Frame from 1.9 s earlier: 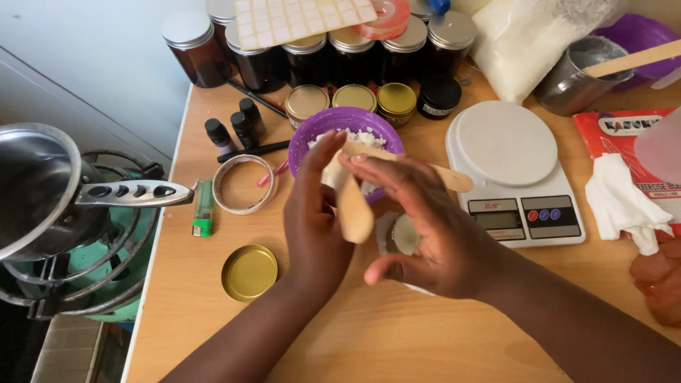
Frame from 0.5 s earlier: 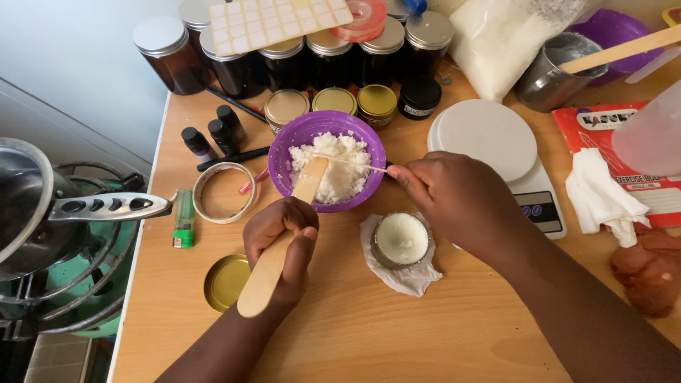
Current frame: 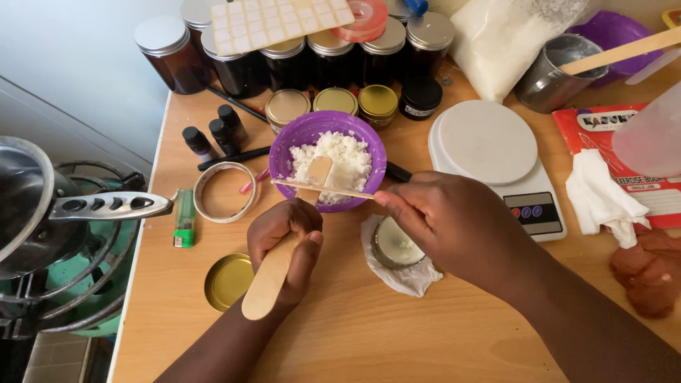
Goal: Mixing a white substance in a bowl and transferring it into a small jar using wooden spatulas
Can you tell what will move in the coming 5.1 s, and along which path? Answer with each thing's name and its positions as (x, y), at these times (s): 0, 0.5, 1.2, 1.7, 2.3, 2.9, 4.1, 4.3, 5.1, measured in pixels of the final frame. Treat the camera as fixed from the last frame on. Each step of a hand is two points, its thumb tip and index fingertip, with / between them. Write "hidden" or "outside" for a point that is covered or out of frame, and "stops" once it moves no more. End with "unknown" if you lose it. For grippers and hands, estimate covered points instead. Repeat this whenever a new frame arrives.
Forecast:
wooden spatula: (285, 240) (292, 249) (294, 225) (282, 221) (304, 247) (306, 237) (520, 178) (513, 181) (467, 184)
wooden spatula: (346, 193) (385, 170) (376, 176) (397, 172) (381, 173) (374, 158) (381, 157) stops
left hand: (318, 231)/(304, 251) (324, 242)/(309, 259) (307, 217)/(334, 231) (302, 205)/(318, 230) (339, 233)/(326, 257) (349, 234)/(338, 238) (414, 270)/(378, 222) (412, 278)/(384, 215) (410, 277)/(394, 214)
right hand: (382, 200)/(408, 220) (396, 172)/(426, 201) (387, 192)/(422, 191) (420, 184)/(449, 196) (398, 178)/(433, 205) (396, 163)/(393, 125) (585, 140)/(587, 134) (559, 157)/(573, 143) (509, 151)/(500, 147)

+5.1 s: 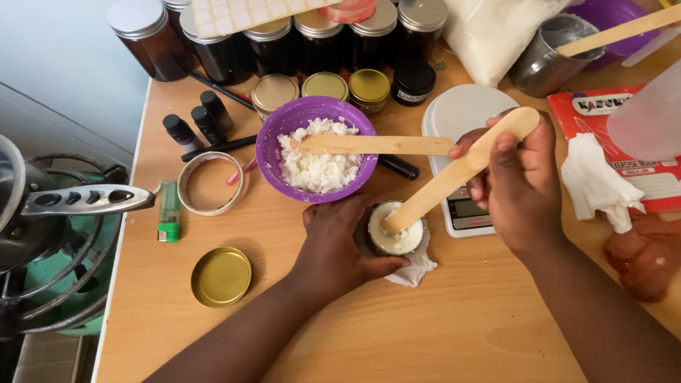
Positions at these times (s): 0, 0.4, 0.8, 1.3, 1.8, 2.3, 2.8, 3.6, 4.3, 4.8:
wooden spatula: (462, 170) (477, 182) (509, 176) (502, 210) (492, 210) (495, 200) (492, 196) (474, 188) (466, 171) (508, 196)
right hand: (505, 134)/(496, 131) (494, 171)/(488, 158) (527, 168)/(540, 151) (505, 211)/(521, 201) (492, 212)/(513, 217) (500, 199)/(527, 200) (500, 196)/(521, 194) (480, 188)/(495, 182) (486, 148)/(484, 145) (504, 190)/(528, 175)

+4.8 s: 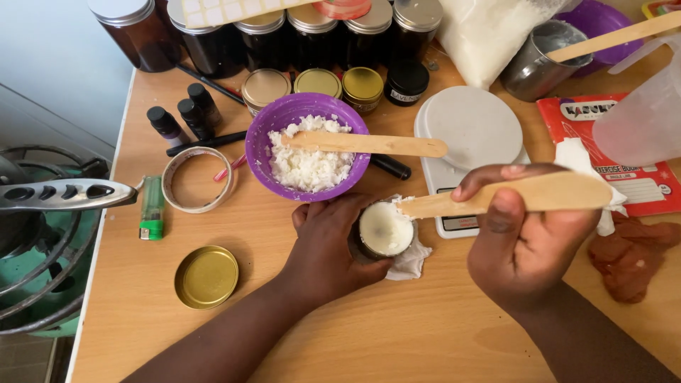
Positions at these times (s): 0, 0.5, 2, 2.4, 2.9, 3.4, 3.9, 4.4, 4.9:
wooden spatula: (502, 198) (485, 203) (471, 220) (466, 206) (459, 178) (487, 198) (463, 213) (461, 177) (462, 170)
left hand: (385, 267)/(380, 202) (387, 268)/(378, 203) (387, 264)/(375, 199) (386, 264)/(376, 199) (385, 264)/(377, 199) (387, 263)/(376, 200) (385, 264)/(378, 200) (387, 265)/(377, 201) (382, 273)/(373, 187)
right hand: (499, 192)/(522, 177) (483, 199)/(505, 191) (463, 223)/(473, 213) (463, 205)/(463, 195) (465, 166)/(468, 158) (480, 200)/(488, 188) (459, 216)/(461, 202) (470, 167)/(472, 162) (485, 152)/(478, 147)

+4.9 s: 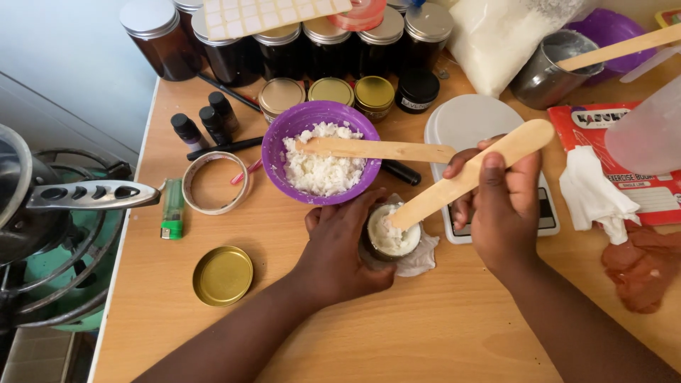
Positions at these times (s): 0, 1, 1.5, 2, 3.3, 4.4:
wooden spatula: (470, 176) (488, 214) (474, 180) (476, 177) (475, 190) (484, 205)
left hand: (391, 275)/(383, 192) (393, 266)/(388, 202) (393, 268)/(388, 204) (391, 268)/(387, 200) (395, 268)/(387, 207) (392, 268)/(391, 208)
right hand: (493, 158)/(486, 154) (477, 205)/(481, 195) (475, 170)/(480, 161) (490, 164)/(490, 151) (476, 182)/(481, 174) (477, 197)/(483, 189)

